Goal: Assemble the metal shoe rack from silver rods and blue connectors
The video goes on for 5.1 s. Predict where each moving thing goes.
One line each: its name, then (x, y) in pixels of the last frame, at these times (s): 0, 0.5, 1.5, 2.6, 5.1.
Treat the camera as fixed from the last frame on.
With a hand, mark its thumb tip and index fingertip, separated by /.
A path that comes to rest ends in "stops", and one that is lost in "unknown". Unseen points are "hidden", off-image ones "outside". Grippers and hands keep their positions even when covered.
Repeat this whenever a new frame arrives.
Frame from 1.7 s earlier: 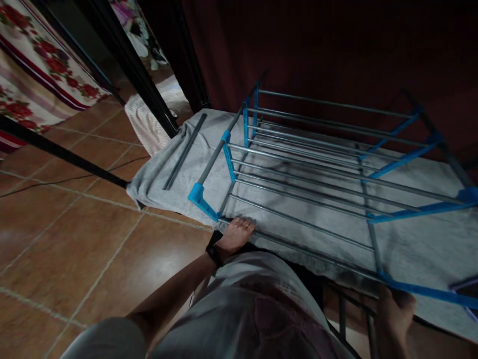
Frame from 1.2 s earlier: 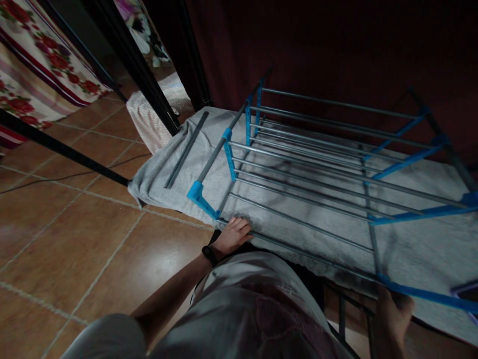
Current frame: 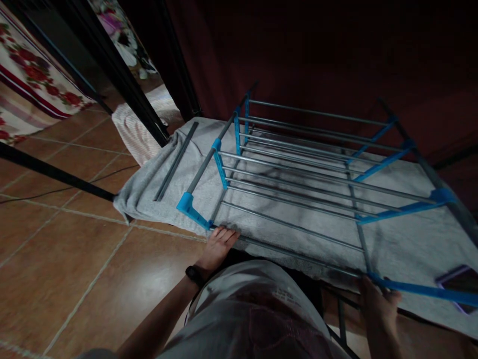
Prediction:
left hand: (230, 241)/(241, 236) (210, 239)/(212, 235) (208, 230)/(212, 226) (211, 232)/(213, 231) (209, 227)/(206, 226)

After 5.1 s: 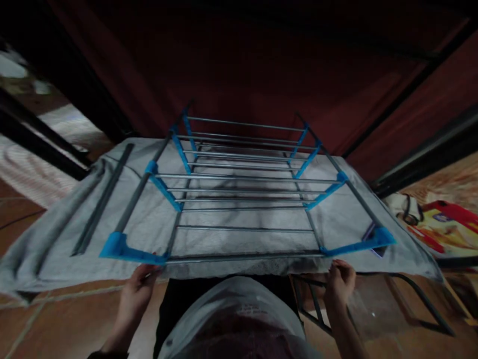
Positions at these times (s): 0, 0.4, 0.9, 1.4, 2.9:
left hand: (160, 267)/(157, 266) (171, 213)/(171, 208) (178, 217)/(180, 213) (178, 216)/(179, 214) (192, 214)/(188, 213)

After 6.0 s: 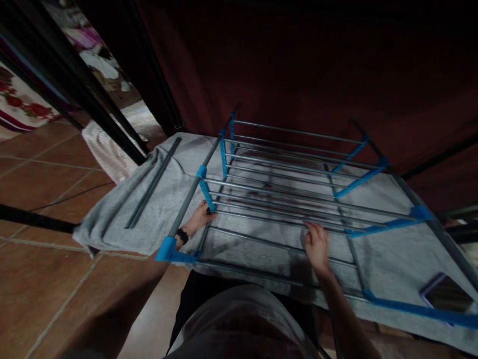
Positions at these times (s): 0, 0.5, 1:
right hand: (308, 235)/(303, 225) (287, 226)/(282, 223) (287, 226)/(282, 222)

